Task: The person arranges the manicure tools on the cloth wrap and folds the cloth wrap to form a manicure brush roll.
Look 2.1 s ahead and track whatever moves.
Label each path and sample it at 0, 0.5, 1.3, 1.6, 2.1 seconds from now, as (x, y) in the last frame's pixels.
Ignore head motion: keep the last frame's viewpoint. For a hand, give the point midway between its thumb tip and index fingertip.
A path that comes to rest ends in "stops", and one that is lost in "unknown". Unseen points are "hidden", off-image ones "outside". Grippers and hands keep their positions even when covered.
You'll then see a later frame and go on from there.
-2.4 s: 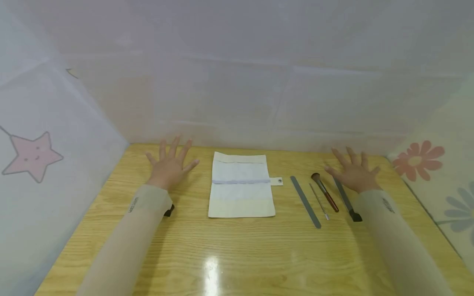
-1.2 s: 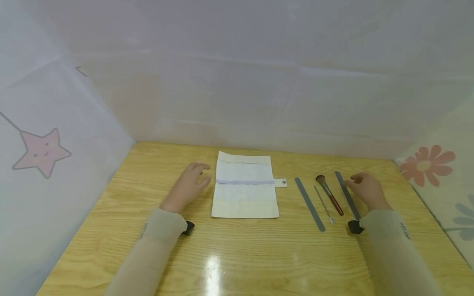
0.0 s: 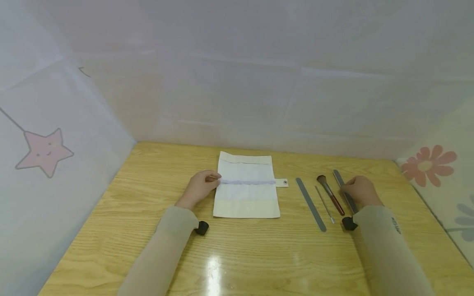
gray nail file: (346, 193) (344, 188) (306, 172) (291, 169) hidden
right hand: (336, 194) (332, 176) (299, 164) (285, 163) unknown

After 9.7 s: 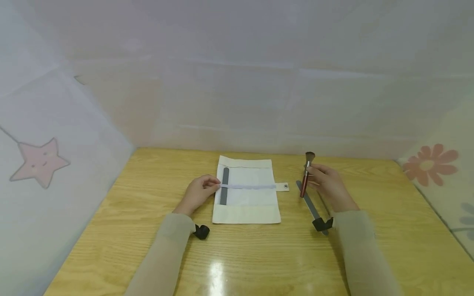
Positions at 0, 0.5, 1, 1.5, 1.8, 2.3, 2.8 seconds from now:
red-handled brush: (306, 174) (290, 167) (262, 162) (251, 161) (250, 163) (246, 166) hidden
left hand: (214, 185) (221, 181) (226, 190) stops
right hand: (301, 168) (284, 161) (259, 157) (248, 157) (246, 158) (242, 162) unknown

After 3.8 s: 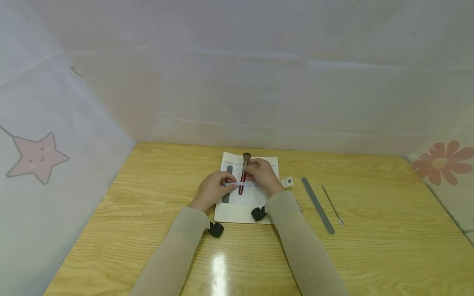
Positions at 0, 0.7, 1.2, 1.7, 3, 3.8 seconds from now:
red-handled brush: (244, 173) (244, 174) (242, 181) (242, 182) (241, 187) hidden

